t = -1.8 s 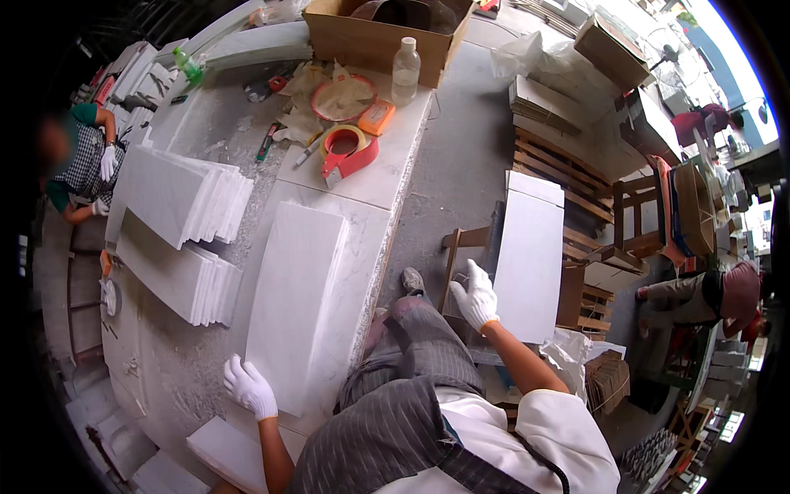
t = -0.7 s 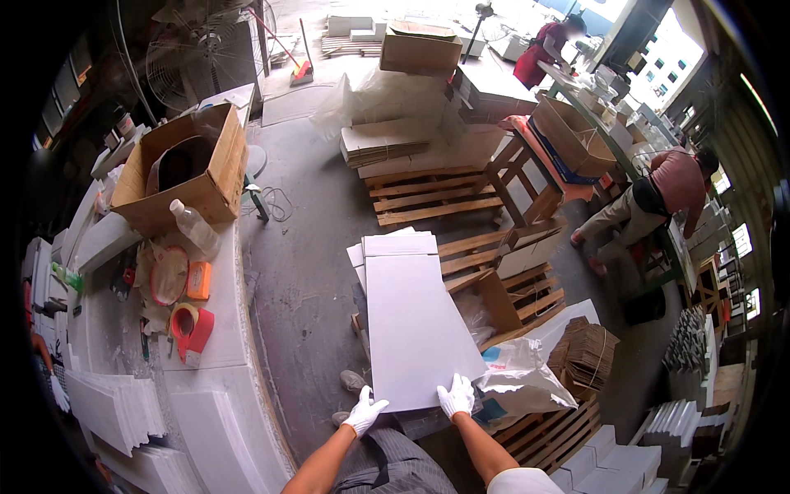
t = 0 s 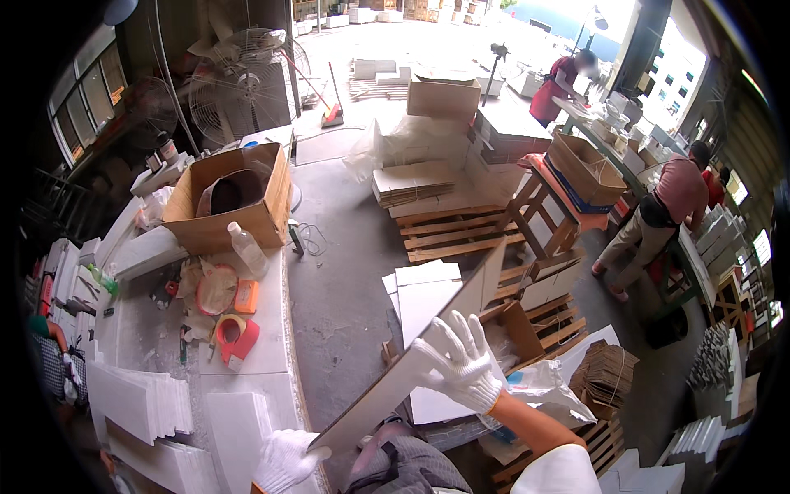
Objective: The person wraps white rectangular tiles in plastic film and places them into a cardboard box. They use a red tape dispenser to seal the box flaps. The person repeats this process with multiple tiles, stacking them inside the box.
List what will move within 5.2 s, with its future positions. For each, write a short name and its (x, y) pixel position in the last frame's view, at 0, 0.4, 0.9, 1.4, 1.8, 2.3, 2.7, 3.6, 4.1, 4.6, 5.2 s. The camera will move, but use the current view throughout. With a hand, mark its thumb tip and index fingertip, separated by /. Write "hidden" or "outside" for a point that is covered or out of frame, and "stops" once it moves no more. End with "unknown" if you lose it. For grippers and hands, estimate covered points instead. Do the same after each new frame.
white cardboard tile box: (417, 358) (274, 465) outside (246, 490) outside outside outside outside outside outside outside
left hand: (324, 453)/(321, 445) outside outside outside outside outside outside outside outside outside outside
right hand: (417, 375)/(416, 339) (326, 443)/(299, 436) (293, 473)/(271, 473) (291, 471)/(285, 471) (235, 477)/(233, 466) (241, 486)/(216, 488) (229, 472)/(203, 479) (212, 426)/(176, 431) (202, 428)/(188, 420) (196, 424)/(174, 428) (186, 430)/(175, 444)

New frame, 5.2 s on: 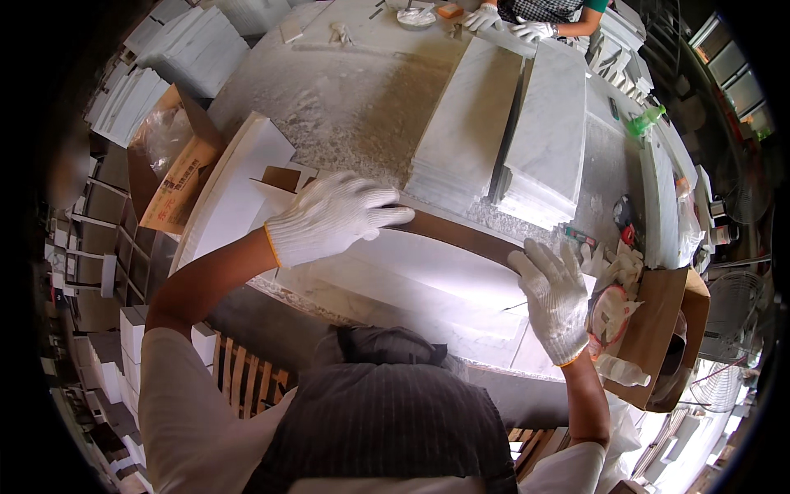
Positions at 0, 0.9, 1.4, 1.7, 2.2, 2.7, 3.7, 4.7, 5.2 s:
white cardboard tile box: (432, 262) (409, 268) (404, 262) (426, 265) (435, 260) (436, 265) (476, 205) (463, 202) (463, 202)
stack of white marble tiles: (450, 260) (450, 260) (450, 260) (450, 260) (450, 260) (450, 260) (450, 260) (418, 287) (409, 305)
left hand: (374, 233)/(403, 216) (377, 259)/(387, 228) (320, 242)/(318, 215) (321, 236)/(316, 213) (326, 224)/(322, 201) (323, 231)/(318, 209) (381, 211)/(379, 189) (370, 232)/(346, 241) (311, 267)/(302, 267)
right hand: (529, 283)/(521, 258) (451, 279)/(465, 250) (449, 286)/(461, 271) (542, 318)/(575, 250) (566, 330)/(568, 311) (553, 319)/(560, 301) (600, 259)/(608, 250) (510, 295)/(519, 300) (510, 297)/(515, 300)

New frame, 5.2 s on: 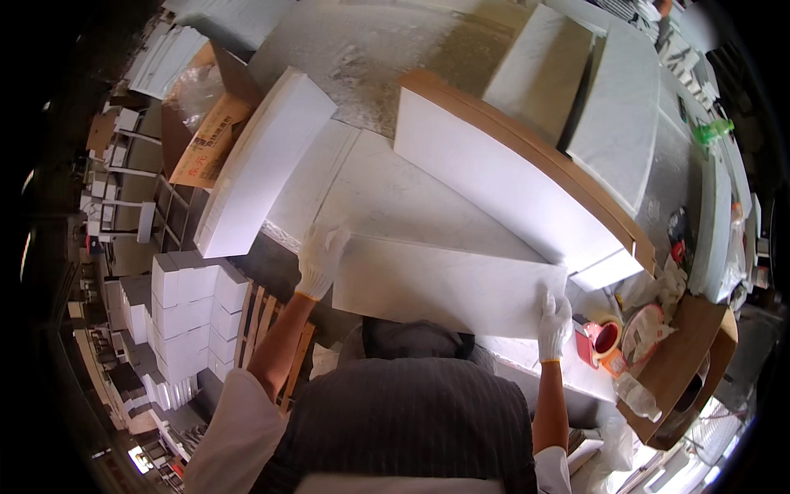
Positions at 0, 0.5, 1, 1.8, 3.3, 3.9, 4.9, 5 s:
stack of white marble tiles: (442, 287) (448, 285) (452, 275) (444, 265) (462, 259) (462, 248) (459, 254) (458, 254)
left hand: (344, 232)/(335, 230) (347, 274)/(351, 275) (346, 249)/(354, 258) (355, 181)/(348, 208) (350, 164)/(368, 162) (338, 159)/(361, 153) (328, 147)/(343, 143) (328, 143)/(342, 136)
right hand: (548, 294)/(552, 297) (549, 294)/(551, 296) (541, 334)/(544, 307) (561, 299)/(542, 306) (590, 303)/(573, 275) (597, 304)/(582, 274) stops

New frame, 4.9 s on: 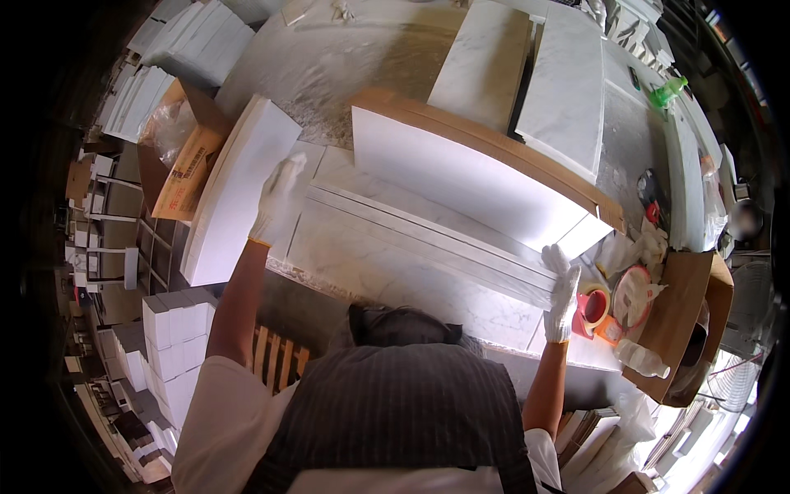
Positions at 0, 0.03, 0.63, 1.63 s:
white cardboard tile box: (479, 175) (479, 175) (483, 180) (496, 68)
left hand: (294, 166)/(307, 161) (293, 161)/(305, 155) (490, 161)/(497, 148) outside
right hand: (578, 266)/(555, 247) (577, 267)/(555, 247) (612, 283)/(609, 259) (623, 304)/(665, 199)

